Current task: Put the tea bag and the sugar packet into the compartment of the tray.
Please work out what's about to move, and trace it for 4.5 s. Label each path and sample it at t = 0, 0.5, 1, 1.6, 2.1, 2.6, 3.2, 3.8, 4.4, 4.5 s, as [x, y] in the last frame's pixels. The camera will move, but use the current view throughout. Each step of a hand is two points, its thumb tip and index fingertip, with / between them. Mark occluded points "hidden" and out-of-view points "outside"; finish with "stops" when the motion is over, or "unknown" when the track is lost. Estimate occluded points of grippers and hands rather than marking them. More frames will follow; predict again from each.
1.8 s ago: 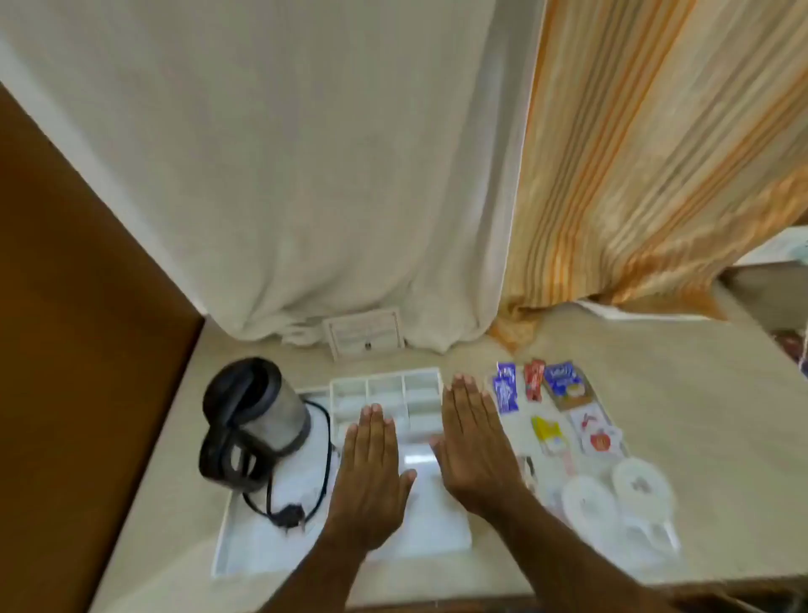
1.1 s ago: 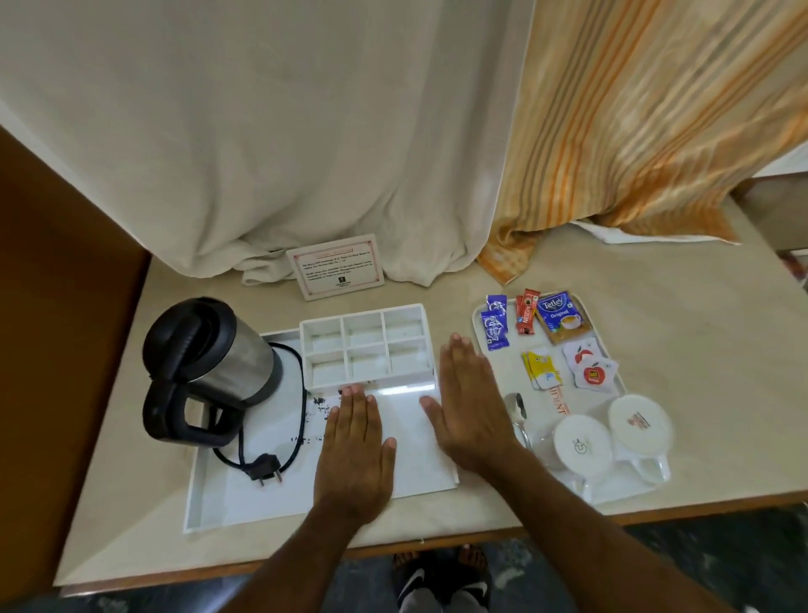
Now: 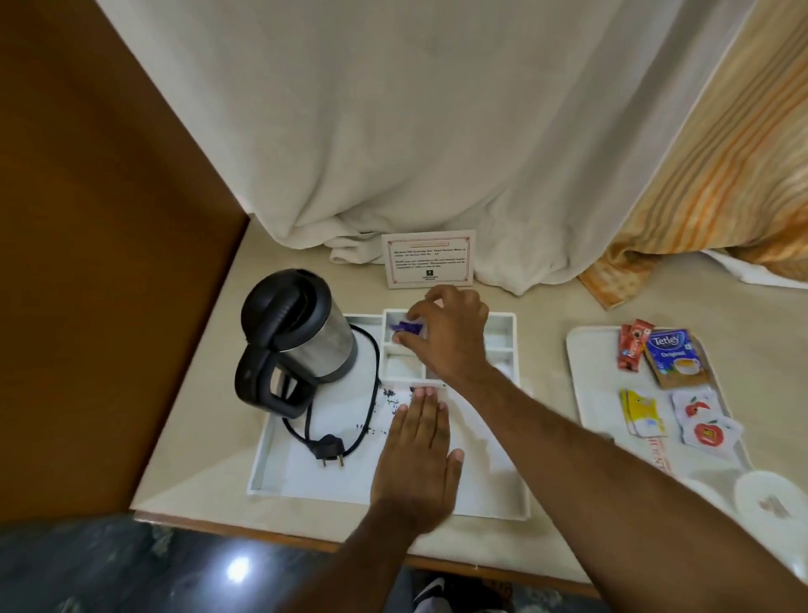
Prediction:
red coffee sachets: [634, 344] [633, 330] [617, 328] [444, 323] stops
Tetley tea bag packets: [674, 355] [674, 355] [674, 355] [674, 355] [661, 356] [652, 351] [490, 305] [491, 319] [493, 328] [496, 330]
yellow sachets: [641, 413] [641, 413] [641, 413] [641, 413] [641, 413] [641, 413] [641, 413] [641, 413] [641, 413] [624, 406]
right hand: [396, 338]/[413, 315] [641, 341]/[650, 344] [612, 324]/[617, 320] [447, 319]/[452, 300] [674, 365]/[691, 349] [662, 368]/[676, 359] [484, 312]/[500, 297] [493, 330]/[508, 316] [501, 330]/[512, 303] [559, 330]/[563, 300]

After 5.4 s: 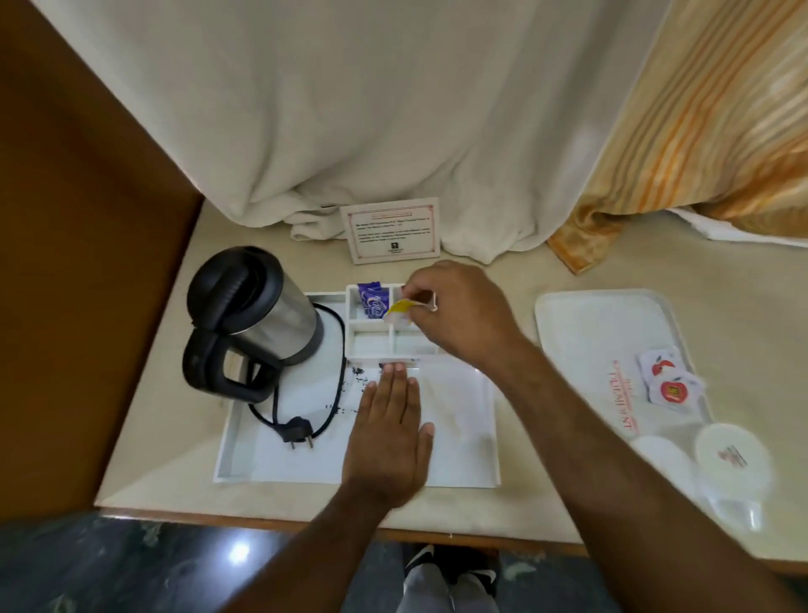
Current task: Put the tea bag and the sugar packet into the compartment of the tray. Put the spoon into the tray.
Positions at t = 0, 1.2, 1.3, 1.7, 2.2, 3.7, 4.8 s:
yellow sachets: [407, 307] [373, 336] stops
white and red sugar packets: [670, 380] [665, 375] [663, 377] [583, 321] [408, 335] stops
metal spoon: [598, 438] [598, 438] [598, 438] [598, 438] hidden [470, 415] [475, 445]
right hand: [408, 309]/[400, 301] [673, 388]/[652, 341] [673, 388]/[656, 350] [582, 324]/[580, 322] [406, 327]/[403, 315] [474, 364]/[467, 370] [421, 348]/[411, 315]

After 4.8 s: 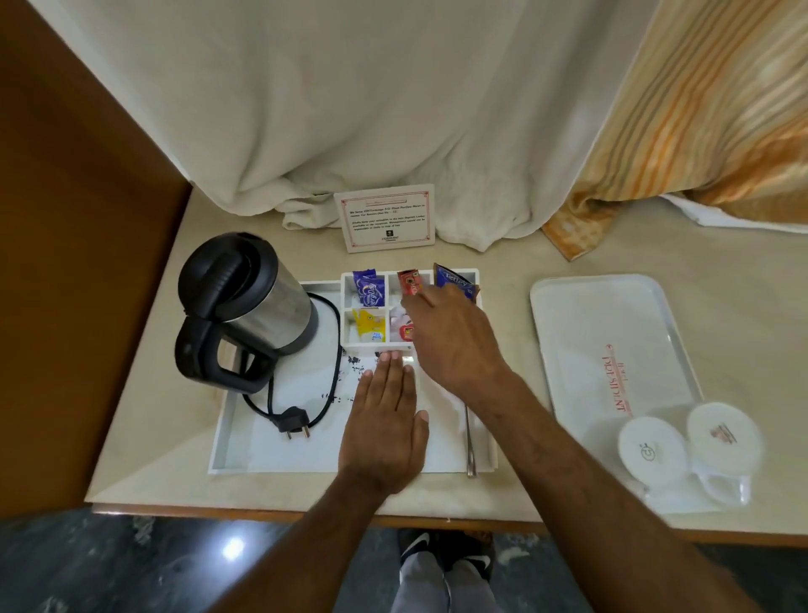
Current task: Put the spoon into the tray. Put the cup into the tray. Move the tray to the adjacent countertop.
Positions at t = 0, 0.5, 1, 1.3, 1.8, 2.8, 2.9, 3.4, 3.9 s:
blue creamer sachets: [370, 288] [370, 288] [370, 288] [370, 288] [370, 288] [370, 288] [369, 289] [293, 280] outside
red coffee sachets: [409, 282] [409, 282] [409, 282] [409, 282] [409, 282] [409, 282] [412, 287] [351, 261] outside
Tetley tea bag packets: [456, 282] [456, 282] [456, 282] [456, 282] [456, 282] [456, 282] [455, 287] [405, 245] outside
yellow sachets: [369, 325] [369, 325] [369, 325] [369, 325] [369, 325] [369, 325] [368, 325] [305, 327] outside
white and red sugar packets: [401, 326] [401, 326] [401, 326] [401, 326] [401, 326] [401, 326] [411, 327] [362, 314] [9, 549]
metal spoon: [470, 442] [470, 442] [470, 442] [470, 442] [470, 442] [470, 442] [461, 427] [459, 438] outside
white cup with green logo: [651, 452] [651, 452] [634, 433] [408, 373] [374, 385] [378, 389] [378, 388] [344, 402] outside
white cup with red logo: [723, 440] [723, 440] [708, 426] [474, 372] [422, 381] [441, 388] [440, 387] [423, 376] [117, 590]
white tray with compartments: [355, 377] [355, 377] [355, 377] [355, 377] [355, 377] [364, 381] [364, 381] [311, 406] outside
steel and black electric kettle: [246, 301] [246, 301] [246, 301] [246, 301] [246, 301] [246, 301] [248, 302] [114, 343] outside
left hand: [422, 410]/[405, 365] [483, 435]/[447, 374] [678, 477]/[645, 411] [440, 408]/[418, 350] [398, 417]/[375, 354] [237, 385]/[233, 380] [242, 385]/[233, 380] [141, 445]/[128, 456] outside
right hand: [419, 335]/[408, 302] [678, 482]/[735, 369] [672, 460]/[707, 383] [464, 406]/[484, 329] [409, 407]/[432, 339] [486, 346]/[485, 365] [481, 343]/[484, 362] [462, 314]/[465, 329] [157, 463]/[194, 447]

